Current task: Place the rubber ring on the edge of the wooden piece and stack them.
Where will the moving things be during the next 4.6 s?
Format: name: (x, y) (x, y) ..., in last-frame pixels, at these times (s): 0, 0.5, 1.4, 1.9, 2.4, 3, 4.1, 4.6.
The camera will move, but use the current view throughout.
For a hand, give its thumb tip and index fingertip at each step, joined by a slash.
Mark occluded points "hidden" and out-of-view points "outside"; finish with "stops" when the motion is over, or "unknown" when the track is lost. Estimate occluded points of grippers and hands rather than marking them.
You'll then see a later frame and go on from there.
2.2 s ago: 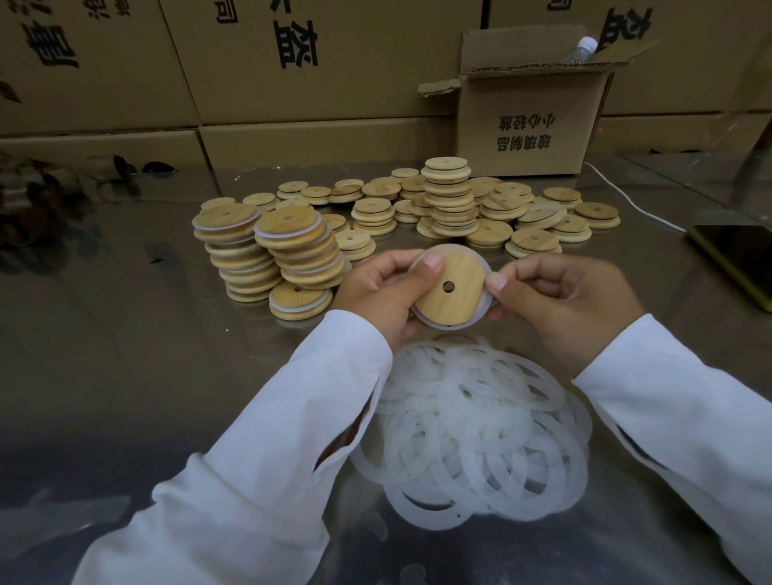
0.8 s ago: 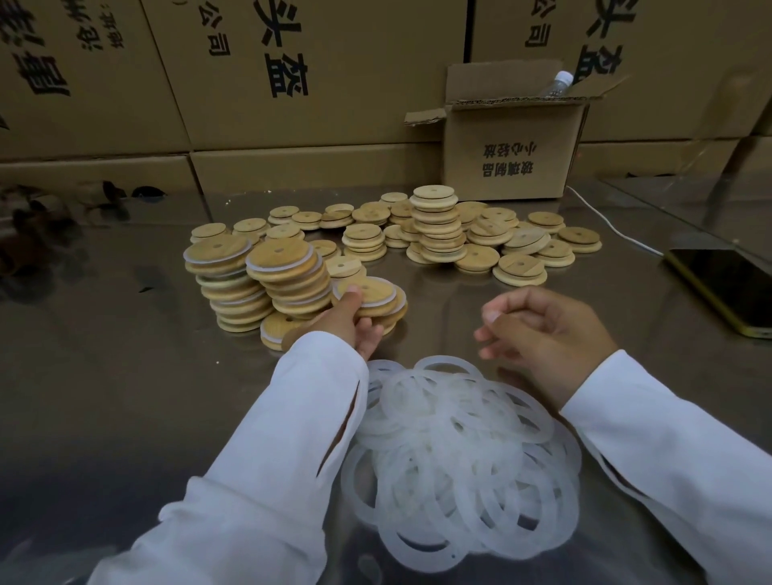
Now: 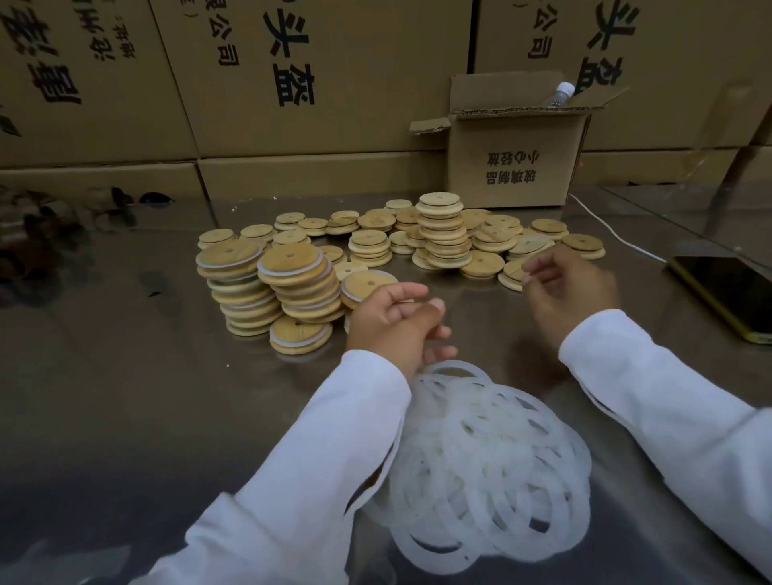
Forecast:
round wooden lid: (516, 271) (521, 271) (438, 340) (461, 341) (463, 343) (476, 348) (490, 325) (474, 319)
translucent white rubber ring: hidden hidden hidden hidden (485, 333) (468, 332) (478, 314) (465, 311)
left hand: (437, 302)/(429, 293) (449, 301)/(441, 292) (428, 300)/(442, 297) (444, 300)/(464, 295) (448, 304)/(466, 301) (457, 308)/(473, 305) (462, 302)/(474, 289) (449, 295)/(462, 286)
right hand: (531, 277)/(521, 268) (513, 275)/(540, 268) (490, 368)/(481, 363) (483, 389)/(488, 389) (505, 313)/(514, 315) (487, 307)/(494, 306) (509, 292)/(510, 296) (495, 301)/(503, 304)

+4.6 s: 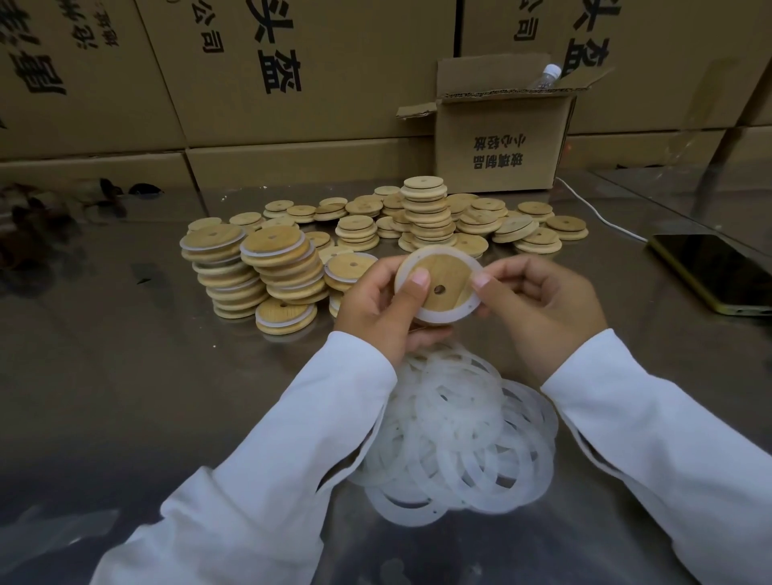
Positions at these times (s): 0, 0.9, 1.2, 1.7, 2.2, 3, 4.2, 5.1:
round wooden lid: (439, 287) (450, 318) (443, 311) (446, 305) (456, 315) (445, 321) (440, 317) (435, 305)
translucent white rubber ring: (439, 285) (448, 315) (445, 309) (447, 303) (454, 315) (449, 321) (441, 315) (439, 306)
left hand: (423, 270)/(436, 261) (438, 288)/(452, 284) (436, 288)/(448, 278) (434, 282)/(442, 273) (451, 307)/(448, 293) (445, 295)/(454, 287) (446, 302)/(449, 281) (433, 290)/(441, 271)
right hand: (467, 274)/(474, 276) (464, 287)/(473, 290) (463, 284)/(469, 287) (466, 280)/(478, 279) (476, 286)/(482, 295) (470, 292)/(470, 305) stops

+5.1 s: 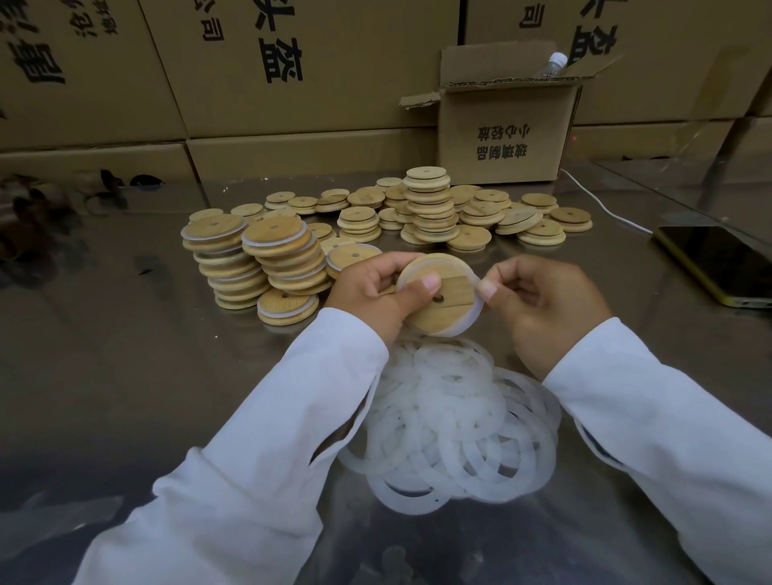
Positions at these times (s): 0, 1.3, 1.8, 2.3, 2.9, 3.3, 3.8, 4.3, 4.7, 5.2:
round wooden lid: (438, 296) (432, 295) (430, 289) (430, 291) (435, 295) (435, 296) (432, 296) (430, 284) (433, 280) (440, 292)
translucent white rubber ring: (442, 297) (435, 295) (431, 289) (433, 291) (437, 297) (438, 298) (437, 298) (432, 287) (436, 282) (441, 295)
left hand: (436, 280)/(444, 261) (435, 288)/(440, 267) (433, 278)/(433, 265) (432, 279)/(433, 267) (436, 286)/(437, 274) (436, 286)/(440, 271) (431, 285)/(438, 271) (427, 273)/(427, 267) (427, 274)/(428, 264) (441, 291)/(437, 269)
right hand: (475, 278)/(475, 291) (467, 290)/(474, 298) (460, 291)/(465, 281) (464, 289)/(470, 286) (466, 296)/(467, 294) (466, 297)/(468, 291) (461, 300)/(464, 294) (457, 287)/(471, 279) (464, 284)/(466, 290) (470, 280)/(475, 288)

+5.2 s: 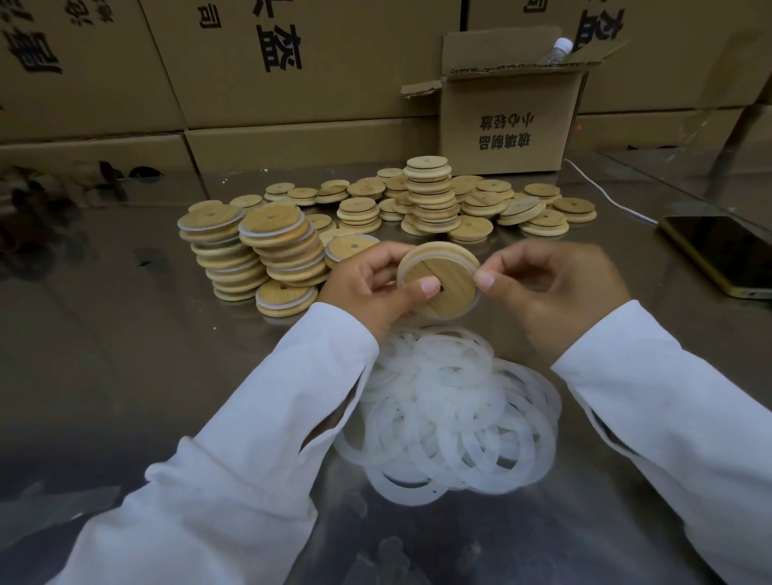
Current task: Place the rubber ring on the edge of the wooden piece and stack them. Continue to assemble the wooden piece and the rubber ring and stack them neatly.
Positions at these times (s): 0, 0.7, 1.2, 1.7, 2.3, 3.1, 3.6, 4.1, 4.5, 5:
translucent white rubber ring: (439, 285) (439, 278) (442, 277) (420, 280) (420, 280) hidden hidden hidden hidden hidden
round wooden lid: (472, 229) (472, 229) (472, 229) (469, 228) (475, 247) (410, 262) (413, 268) (431, 284) (435, 287) (439, 287)
left hand: (440, 281)/(437, 259) (434, 272)/(437, 265) (381, 247)/(380, 236) (384, 243)/(389, 234) (386, 247)/(395, 240) (413, 247)/(421, 254) (415, 251)/(416, 246) (410, 240)/(432, 251) (429, 263)/(443, 255) (419, 257)/(444, 251)
right hand: (470, 270)/(475, 278) (468, 273)/(455, 272) (455, 258)/(471, 280) (451, 240)/(480, 219) (453, 253)/(482, 239) (450, 266)/(469, 288) (432, 340)/(441, 333) (456, 257)/(462, 254) (452, 255)/(459, 254) (451, 251)/(459, 256)

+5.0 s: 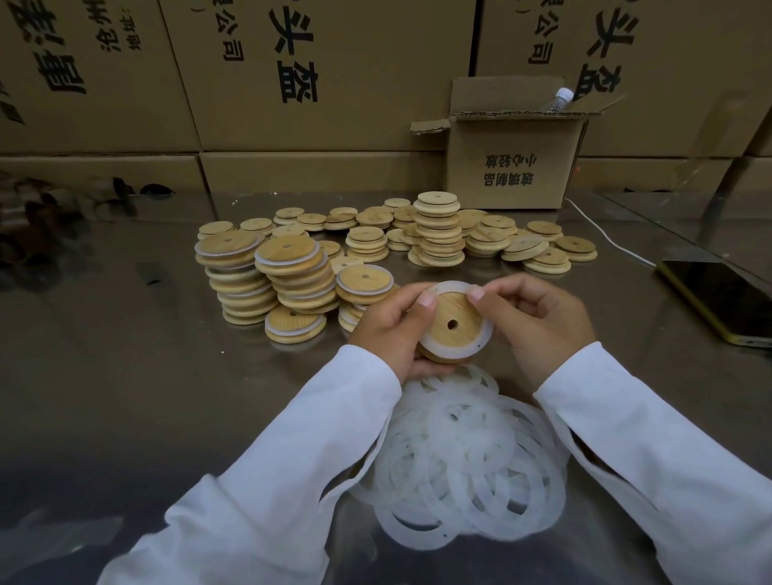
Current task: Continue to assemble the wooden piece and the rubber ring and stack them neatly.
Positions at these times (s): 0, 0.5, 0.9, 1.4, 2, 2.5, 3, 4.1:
round wooden lid: (451, 324) (453, 332) (446, 324) (438, 316) (448, 314) (443, 314) (448, 318) (445, 309)
translucent white rubber ring: (454, 320) (453, 327) (447, 319) (441, 309) (451, 308) (445, 309) (447, 315) (445, 308)
left hand: (432, 293)/(455, 288) (444, 309)/(458, 303) (431, 300)/(448, 294) (425, 289)/(446, 281) (435, 288)/(449, 275) (433, 289)/(449, 268) (442, 302)/(443, 276) (432, 291)/(436, 288)
right hand: (463, 290)/(472, 296) (460, 293)/(469, 300) (462, 286)/(471, 295) (466, 289)/(475, 293) (478, 296)/(475, 300) (473, 291)/(478, 287) (478, 298)/(479, 305) (469, 295)/(476, 296)

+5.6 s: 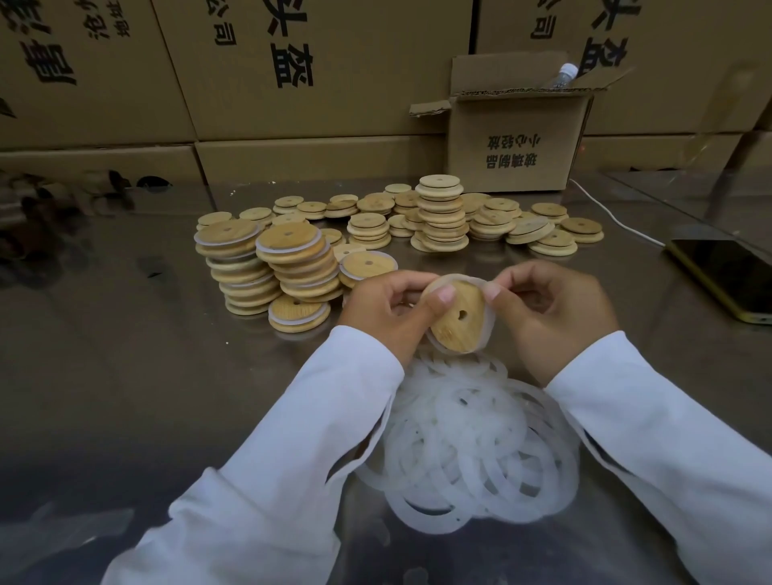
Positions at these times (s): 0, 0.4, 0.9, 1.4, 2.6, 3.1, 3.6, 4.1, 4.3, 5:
round wooden lid: (458, 315) (449, 311) (458, 301) (448, 307) (451, 330) (443, 319) (441, 321) (444, 306) (483, 287) (437, 281)
translucent white rubber ring: (460, 314) (452, 310) (457, 301) (450, 309) (452, 327) (443, 316) (443, 319) (444, 308) (483, 289) (437, 285)
left hand: (451, 287)/(459, 280) (440, 286)/(448, 277) (441, 292)/(443, 287) (450, 294)/(454, 287) (455, 296)/(461, 287) (449, 287)/(449, 276) (448, 288)/(447, 277) (428, 278)/(430, 273) (410, 265)/(409, 261) (411, 278)/(422, 273)
right hand: (480, 282)/(483, 292) (475, 284)/(481, 291) (478, 280)/(482, 282) (484, 281)/(483, 295) (475, 290)/(477, 304) (468, 290)/(471, 299) (465, 298)/(469, 303) (459, 303)/(461, 298) (492, 281)/(500, 286) (460, 198)/(477, 210)

